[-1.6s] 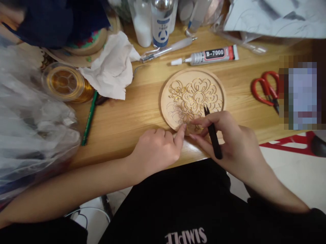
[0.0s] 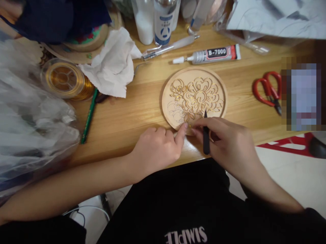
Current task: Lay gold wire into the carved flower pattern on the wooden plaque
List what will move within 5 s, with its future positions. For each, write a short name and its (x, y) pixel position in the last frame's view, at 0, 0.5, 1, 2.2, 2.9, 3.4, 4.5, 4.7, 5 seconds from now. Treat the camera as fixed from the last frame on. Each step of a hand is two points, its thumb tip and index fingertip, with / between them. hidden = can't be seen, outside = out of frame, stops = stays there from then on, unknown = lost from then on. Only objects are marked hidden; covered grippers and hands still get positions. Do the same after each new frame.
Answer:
black tweezers: (206, 133) (206, 136) (204, 137) (234, 137) (221, 131) (221, 132) (222, 143) (216, 139) (215, 138)
thin gold wire strand: (192, 129) (194, 131) (192, 133) (196, 135) (195, 133) (195, 134) (196, 140) stops
right hand: (196, 130)/(193, 129) (209, 136)/(198, 133) (199, 136)/(197, 136) (210, 136)/(209, 125) (203, 133)/(198, 126) (203, 131)/(200, 127) (203, 140)/(204, 129) (197, 137)/(197, 128) (198, 136)/(196, 128)

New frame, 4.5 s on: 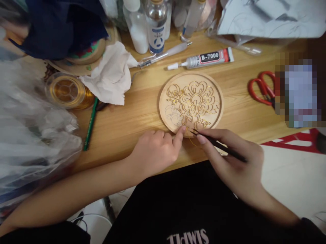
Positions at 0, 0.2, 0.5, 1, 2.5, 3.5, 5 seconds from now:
black tweezers: (219, 145) (213, 141) (212, 140) (215, 139) (217, 137) stops
right hand: (201, 142)/(201, 132) (195, 139)/(194, 131) (196, 138)/(193, 131) (197, 136)/(196, 131) (199, 134)/(199, 130) (197, 137)/(194, 134) (196, 132)/(200, 125)

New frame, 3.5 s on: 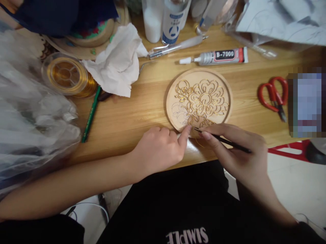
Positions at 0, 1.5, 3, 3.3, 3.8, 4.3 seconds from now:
black tweezers: (223, 140) (224, 137) (239, 134) (232, 137) (217, 146) (215, 146)
right hand: (203, 138)/(201, 134) (203, 132)/(208, 125) (214, 132)/(219, 122) (227, 143)/(208, 131) (209, 169)/(200, 142) (204, 167)/(198, 142)

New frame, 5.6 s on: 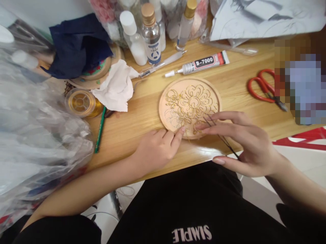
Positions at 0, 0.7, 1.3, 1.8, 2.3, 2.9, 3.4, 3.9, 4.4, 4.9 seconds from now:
black tweezers: (222, 138) (234, 136) (215, 138) (210, 134) (211, 136) (212, 137) (212, 138) (212, 137) (211, 139) (218, 135)
thin gold wire strand: (198, 147) (198, 149) (196, 148) (194, 147) (195, 147) (192, 147) (190, 145) (189, 146) (189, 145) (192, 146)
right hand: (210, 156)/(203, 134) (215, 128)/(200, 129) (196, 144)/(195, 136) (193, 138)/(193, 135) (194, 138)/(193, 136) (193, 136)/(194, 133) (192, 136)/(193, 134) (194, 135)/(195, 134) (194, 137)/(193, 135) (198, 136)/(199, 132)

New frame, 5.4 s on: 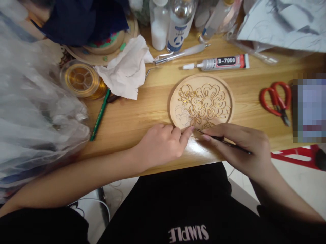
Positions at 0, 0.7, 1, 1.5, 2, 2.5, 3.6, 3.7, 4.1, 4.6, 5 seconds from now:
black tweezers: (223, 141) (225, 142) (224, 143) (232, 142) (228, 140) (225, 138) (225, 140) (225, 140) (228, 141) (225, 142) (222, 144)
right hand: (206, 139)/(203, 137) (206, 137)/(206, 136) (204, 138)/(205, 135) (211, 136)/(212, 135) (207, 135)/(207, 136) (205, 132)/(206, 135) (203, 136)/(204, 134) (203, 137)/(204, 135) (207, 137)/(208, 136) (205, 140)/(207, 137) (205, 142)/(207, 137)

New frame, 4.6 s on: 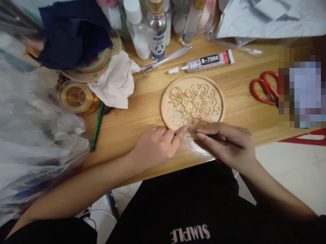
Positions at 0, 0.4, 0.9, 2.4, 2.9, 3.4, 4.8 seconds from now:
right hand: (199, 139)/(199, 136) (199, 141)/(199, 136) (200, 141)/(200, 136) (200, 139)/(199, 135) (202, 140)/(205, 135) (198, 132)/(198, 133) (196, 135)/(197, 134)

